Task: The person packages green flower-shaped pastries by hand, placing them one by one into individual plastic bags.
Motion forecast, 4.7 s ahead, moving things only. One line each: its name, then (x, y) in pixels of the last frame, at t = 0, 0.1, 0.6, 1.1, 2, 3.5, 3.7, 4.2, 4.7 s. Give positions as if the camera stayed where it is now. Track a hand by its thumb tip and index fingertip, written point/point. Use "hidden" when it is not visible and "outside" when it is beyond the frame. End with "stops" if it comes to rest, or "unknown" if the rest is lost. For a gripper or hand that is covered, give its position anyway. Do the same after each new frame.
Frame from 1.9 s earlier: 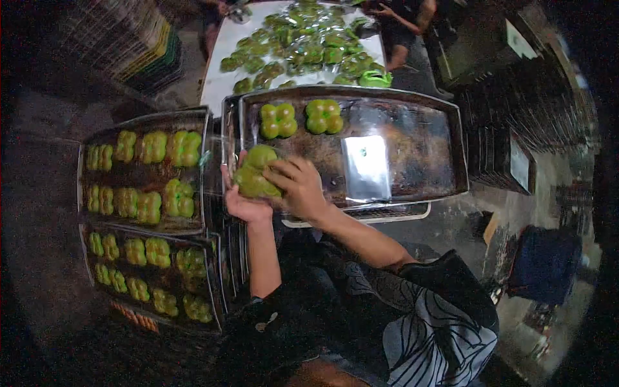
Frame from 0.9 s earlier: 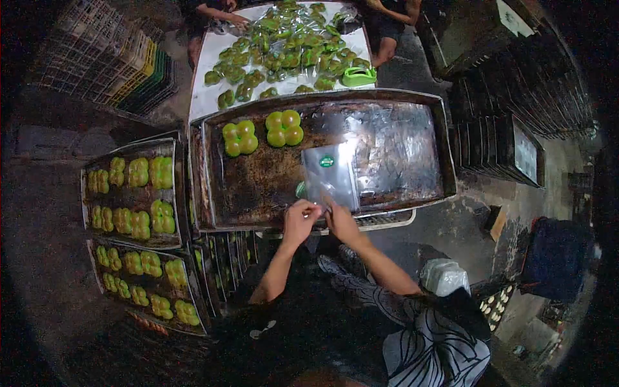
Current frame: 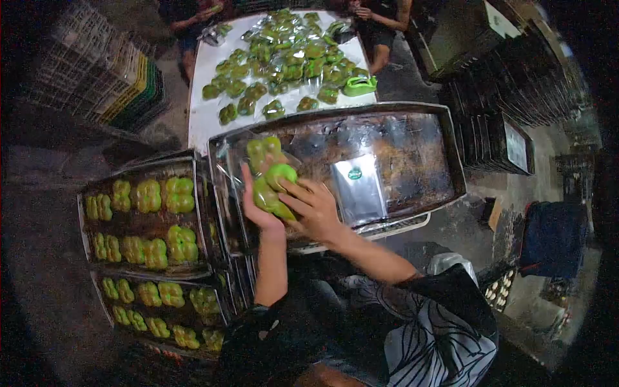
green flower-shaped pastry: (275, 191) (274, 167) (354, 67) hidden hidden hidden hidden hidden hidden
green flower-shaped pastry: (263, 151) (263, 151) (263, 151) (263, 151) (246, 178) hidden hidden hidden hidden
green flower-shaped pastry: (133, 250) (133, 250) (133, 250) (133, 250) (133, 250) (133, 250) (133, 250) (133, 250) (331, 202)
metal baking tray: (143, 221) (143, 221) (143, 221) (143, 221) (143, 221) (142, 221) (178, 207) (310, 177) (313, 171)
stack of clear plastic bags: (359, 190) (359, 190) (359, 190) (359, 190) (359, 190) (188, 291) (187, 286) (270, 233) (378, 203)
clear plastic bag: (250, 164) (266, 161) (358, 68) hidden hidden hidden hidden hidden hidden
clear plastic bag: hidden hidden (340, 204) (317, 194) (232, 178) hidden hidden hidden hidden
left hand: (254, 186)/(252, 163) (273, 185)/(275, 164) (354, 231)/(355, 221) (345, 216)/(341, 208) (231, 192)/(237, 172) (191, 301)/(189, 299) (191, 298)/(190, 291) (255, 250)/(251, 245) (341, 204)/(327, 200)
right hand: (286, 208)/(279, 186) (292, 202)/(289, 176) (334, 149)/(336, 134) (342, 192)/(330, 186) (258, 208)/(256, 186) (206, 226)/(203, 224) (265, 210)/(264, 207) (391, 215)/(391, 199) (390, 212)/(387, 209)

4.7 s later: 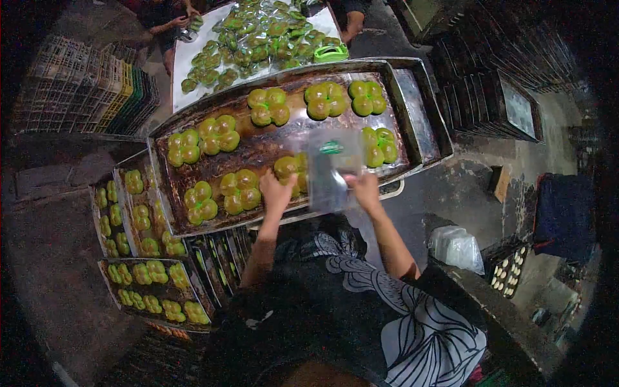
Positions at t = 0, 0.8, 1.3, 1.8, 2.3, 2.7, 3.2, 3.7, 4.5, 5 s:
green flower-shaped pastry: (240, 191) (240, 191) (240, 191) (214, 169) (194, 205) (248, 121) hidden hidden hidden hidden
green flower-shaped pastry: (291, 172) (235, 194) (235, 194) (235, 194) (235, 194) (235, 194) (235, 194) (229, 198) (226, 187) hidden
stack of clear plastic bags: (335, 169) (284, 164) stops
clear plastic bag: hidden hidden (255, 199) (158, 234) (167, 220) (240, 136) hidden hidden hidden hidden
clear plastic bag: hidden hidden hidden hidden hidden hidden (263, 209) (182, 232) (218, 185) hidden
left hand: (288, 173)/(276, 170) (277, 212)/(276, 208) (273, 213)/(273, 210) (156, 239)/(156, 227) (162, 228)/(170, 201) (285, 215)/(277, 201) (283, 213)/(282, 209) (176, 240)/(178, 230) (239, 205)/(241, 194) (267, 209)/(268, 205)
right hand: (340, 178)/(342, 175) (285, 238)/(291, 234) (281, 213)/(277, 204) (198, 188)/(205, 167) (197, 239)/(183, 223) (232, 124)/(239, 122) (291, 206)/(291, 204) (237, 214)/(220, 196) (244, 194)/(248, 176) (277, 223)/(286, 221)

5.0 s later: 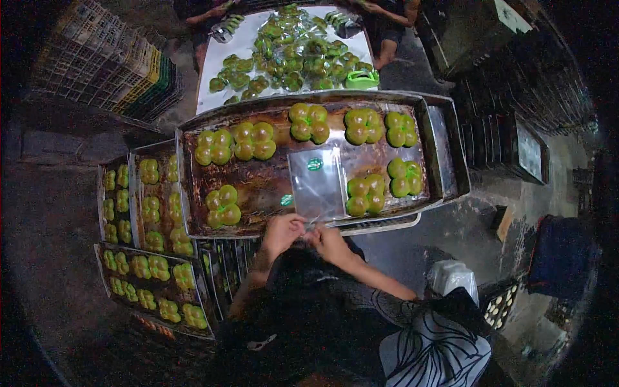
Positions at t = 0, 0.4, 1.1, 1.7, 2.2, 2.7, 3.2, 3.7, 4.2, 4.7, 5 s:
green flower-shaped pastry: (309, 123) (309, 123) (219, 184) (301, 56) hidden hidden hidden hidden hidden hidden hidden
green flower-shaped pastry: (222, 206) (222, 206) (222, 206) (222, 206) (222, 206) (222, 206) (195, 199) (277, 184) (241, 174) hidden hidden
clear plastic bag: (299, 208) (265, 161) (181, 153) (294, 56) hidden hidden hidden hidden hidden hidden hidden
clear plastic bag: hidden hidden hidden (300, 191) (278, 202) (192, 223) (172, 198) (203, 169) (234, 175) hidden hidden
clear plastic bag: hidden hidden hidden hidden hidden hidden hidden hidden hidden (291, 191) (307, 203)
left hand: (301, 225)/(302, 221) (263, 191)/(260, 175) (181, 176)/(190, 152) (301, 231)/(307, 222) (288, 213)/(289, 211) (187, 231)/(190, 219) (168, 210)/(168, 190) (191, 181)/(212, 159) (240, 192)/(256, 176) (298, 236)/(297, 229) (300, 230)/(299, 226)
right hand: (309, 239)/(318, 239) (296, 169)/(277, 161) (225, 205)/(214, 186) (265, 138)/(271, 116) (301, 226)/(304, 221) (215, 224)/(210, 211) (203, 223)/(193, 205) (273, 222)/(269, 206) (257, 204)/(262, 181) (285, 199)/(292, 193) (302, 234)/(310, 233)

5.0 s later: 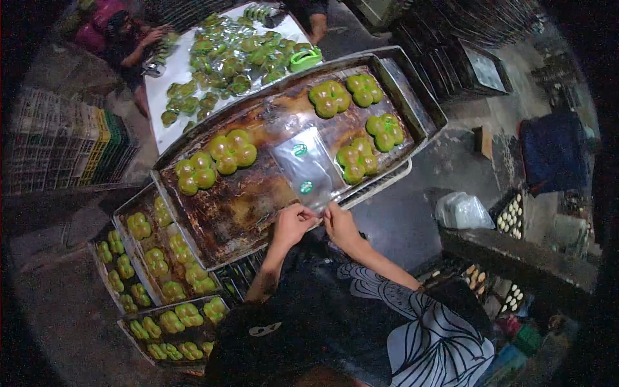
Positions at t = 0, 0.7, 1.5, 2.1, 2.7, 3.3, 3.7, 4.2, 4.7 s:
green flower-shaped pastry: (329, 99) (325, 96) (296, 137) hidden hidden hidden hidden hidden hidden
green flower-shaped pastry: (357, 160) (357, 160) (357, 160) (357, 160) (355, 159) (316, 167) (276, 194) (290, 169) hidden
clear plastic bag: (309, 189) (243, 192) (303, 142) hidden hidden hidden hidden hidden hidden
clear plastic bag: hidden hidden hidden (318, 194) (273, 197) (251, 210) (269, 195) (292, 172) hidden
left hand: (313, 216)/(311, 213) (242, 190)/(238, 179) (328, 202)/(314, 192) (334, 210)/(332, 206) (280, 194)/(273, 185) (254, 209)/(244, 192) (275, 205)/(272, 183) (322, 211)/(310, 201) (339, 206)/(335, 202)
right hand: (317, 220)/(323, 216) (316, 106)/(326, 89) (301, 120)/(303, 116) (335, 203)/(333, 195) (363, 169)/(347, 156) (339, 185)/(331, 163) (313, 216)/(303, 196) (282, 150)/(286, 145) (336, 201)/(336, 199)

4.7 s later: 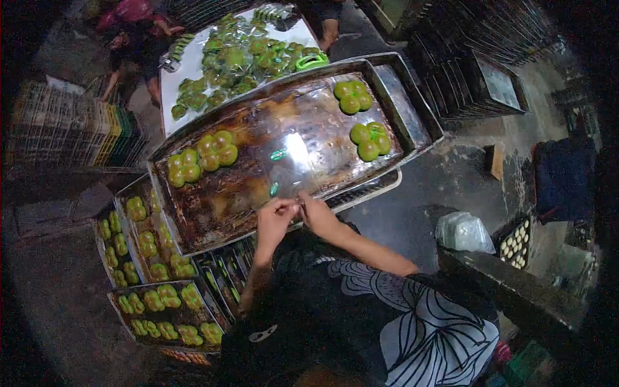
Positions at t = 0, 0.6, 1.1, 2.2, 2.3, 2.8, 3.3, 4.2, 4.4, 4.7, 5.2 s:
green flower-shaped pastry: (353, 96) (349, 91) (231, 172) hidden hidden hidden hidden hidden hidden hidden hidden
green flower-shaped pastry: (370, 140) (370, 140) (370, 140) (370, 140) (370, 140) (307, 150) (229, 191) hidden hidden hidden hidden
green flower-shaped pastry: (217, 150) (217, 150) (217, 150) (217, 150) (217, 150) (217, 150) (217, 150) (217, 150) (217, 150) (182, 167) (161, 176)
clear plastic bag: (280, 191) (234, 177) (217, 169) hidden hidden hidden hidden hidden hidden hidden hidden
clear plastic bag: hidden hidden hidden (273, 189) (284, 157) (213, 195) (224, 193) hidden hidden hidden hidden
clear plastic bag: hidden hidden hidden hidden (273, 180) (273, 180) (273, 180) (241, 138) (186, 209) (145, 222) (129, 171)
left hand: (295, 210)/(293, 207) (233, 181)/(234, 172) (227, 191)/(234, 171) (297, 212)/(293, 206) (298, 207)/(288, 193) (213, 197)/(211, 186) (242, 195)/(256, 183) (240, 199)/(235, 186) (175, 219)/(174, 206) (142, 227)/(144, 218) (137, 184)/(133, 172)
right hand: (295, 206)/(297, 204) (337, 98)/(353, 84) (247, 199)/(244, 177) (300, 200)/(291, 196) (314, 171)/(298, 169) (312, 166)/(316, 146) (261, 197)/(261, 174) (251, 157)/(237, 155) (207, 191)/(197, 170) (177, 185)/(173, 168) (167, 200)/(149, 182)

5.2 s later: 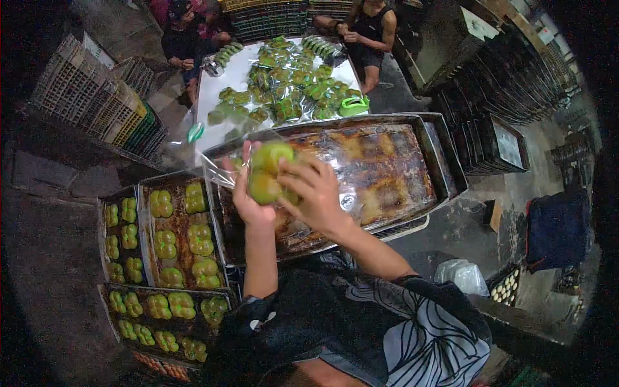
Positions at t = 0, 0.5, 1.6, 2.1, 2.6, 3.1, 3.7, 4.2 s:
metal baking tray: (327, 184) (327, 184) (336, 176) (330, 165) (337, 174) (339, 172) (339, 173) (385, 169)
metal baking tray: (447, 157) (447, 157) (442, 148) (449, 152) (447, 149) (444, 148) (444, 150) (458, 148)
stack of clear plastic bags: hidden hidden hidden (395, 216) (382, 221) (377, 224) (376, 224) (439, 214)
clear plastic bag: (224, 155) (251, 163) hidden hidden hidden hidden hidden hidden
left hand: (243, 171)/(228, 157) (257, 178)/(270, 164) (309, 231)/(305, 228) (295, 222)/(293, 221) (308, 245)/(298, 246) (326, 257)/(315, 253) (330, 269)/(319, 262) (415, 228)/(408, 200)
right hand: (287, 199)/(285, 173) (276, 194)/(311, 145) (421, 188)/(421, 188) (418, 207)/(415, 206) (400, 213)/(401, 212) (398, 211)/(399, 210) (396, 209)/(397, 208) (448, 221)/(447, 219)

